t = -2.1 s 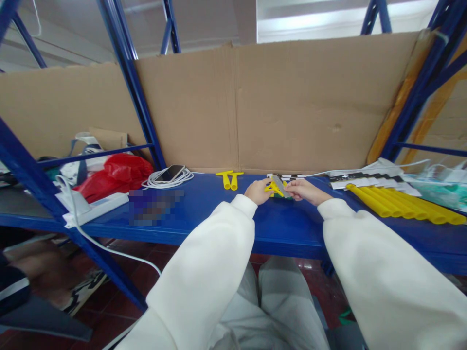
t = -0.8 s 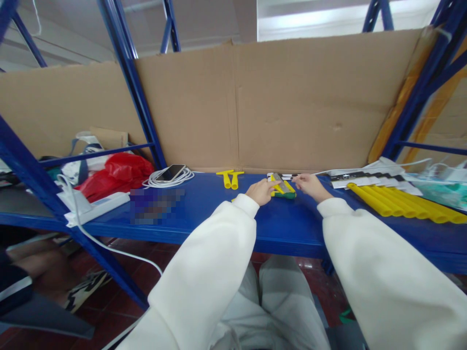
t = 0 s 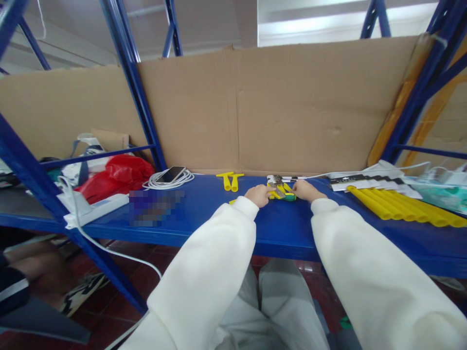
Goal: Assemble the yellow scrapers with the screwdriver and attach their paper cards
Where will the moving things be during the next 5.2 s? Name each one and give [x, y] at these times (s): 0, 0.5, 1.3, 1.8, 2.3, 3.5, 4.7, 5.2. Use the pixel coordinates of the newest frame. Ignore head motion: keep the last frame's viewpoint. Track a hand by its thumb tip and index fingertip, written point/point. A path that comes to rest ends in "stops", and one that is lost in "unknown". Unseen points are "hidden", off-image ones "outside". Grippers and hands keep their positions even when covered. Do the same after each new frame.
yellow clamp plate: [288, 189] [290, 185] [298, 178] [292, 179] [280, 187] [281, 191] [283, 197] [284, 198]
left hand: [269, 194]/[275, 189] [271, 194]/[277, 188] [271, 195]/[278, 189] [271, 195]/[277, 189] [272, 196]/[275, 181] [274, 195]/[281, 187] [276, 201]/[281, 196] [277, 201]/[282, 197]
right hand: [290, 191]/[291, 194] [296, 188]/[296, 188] [300, 174]/[296, 175] [291, 178]/[291, 178] [275, 183]/[286, 188] [304, 182]/[300, 181] [297, 196]/[296, 198] [283, 190]/[285, 190]

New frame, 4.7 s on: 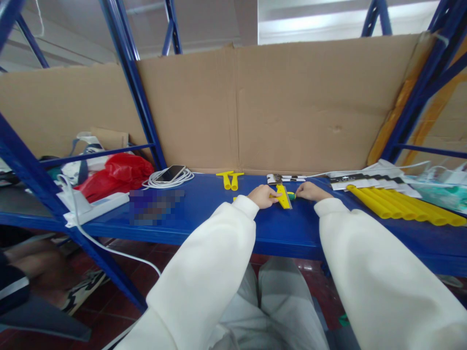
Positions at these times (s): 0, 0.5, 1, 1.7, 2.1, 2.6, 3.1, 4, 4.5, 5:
yellow scraper: [279, 197] [281, 197] [281, 197] [278, 190] [277, 189] [276, 187] [271, 182] [260, 192] [262, 193] [263, 195]
yellow clamp plate: [283, 196] [284, 197] [284, 197] [282, 188] [281, 184] [279, 183] hidden hidden hidden hidden
left hand: [276, 201]/[281, 195] [277, 201]/[282, 196] [278, 200]/[282, 195] [276, 193]/[281, 187] [274, 190]/[279, 184] [271, 191]/[276, 177] [269, 186]/[274, 173] [268, 184]/[267, 183] [273, 190]/[272, 188] [274, 190]/[275, 190]
right hand: [297, 195]/[296, 197] [283, 189]/[285, 189] [284, 189]/[282, 190] [283, 180]/[285, 177] [276, 185]/[280, 187] [275, 185]/[280, 186] [297, 178]/[295, 182] [306, 192]/[303, 195] [288, 186]/[286, 187] [279, 187]/[281, 189]

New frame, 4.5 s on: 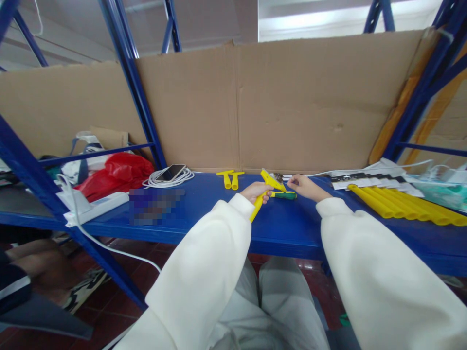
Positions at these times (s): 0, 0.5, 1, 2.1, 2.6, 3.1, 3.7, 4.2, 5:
green and yellow screwdriver: [284, 195] [284, 195] [284, 195] [282, 194] [290, 179] [291, 175] stops
left hand: [273, 189]/[272, 188] [274, 189]/[275, 189] [275, 189]/[276, 188] [266, 185]/[266, 183] [264, 187]/[262, 184] stops
right hand: [288, 185]/[287, 186] [280, 186]/[282, 188] [278, 184]/[282, 182] [284, 198]/[285, 195] [289, 171]/[295, 175] [292, 166]/[298, 170] [292, 165]/[299, 170] [293, 166]/[300, 171] [296, 167]/[301, 167]

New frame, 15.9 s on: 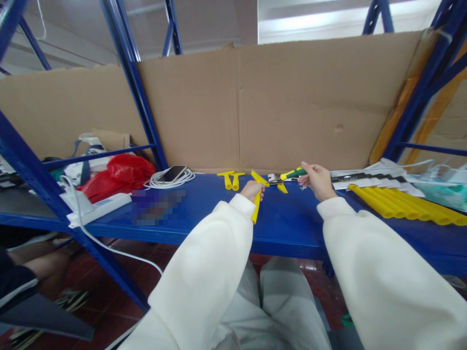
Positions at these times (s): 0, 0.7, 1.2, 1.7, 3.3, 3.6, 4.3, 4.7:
yellow scraper: [258, 197] [257, 197] [258, 196] [259, 192] [273, 187] [274, 186] stops
green and yellow screwdriver: [290, 175] [293, 178] [285, 185] [280, 192] [284, 194] stops
left hand: [265, 188]/[265, 185] [264, 187]/[264, 185] [264, 186]/[265, 185] [266, 183]/[265, 174] [272, 194]/[282, 188] stops
right hand: [299, 159]/[304, 170] [301, 164]/[305, 171] [292, 179]/[292, 182] [287, 189]/[288, 192] unknown

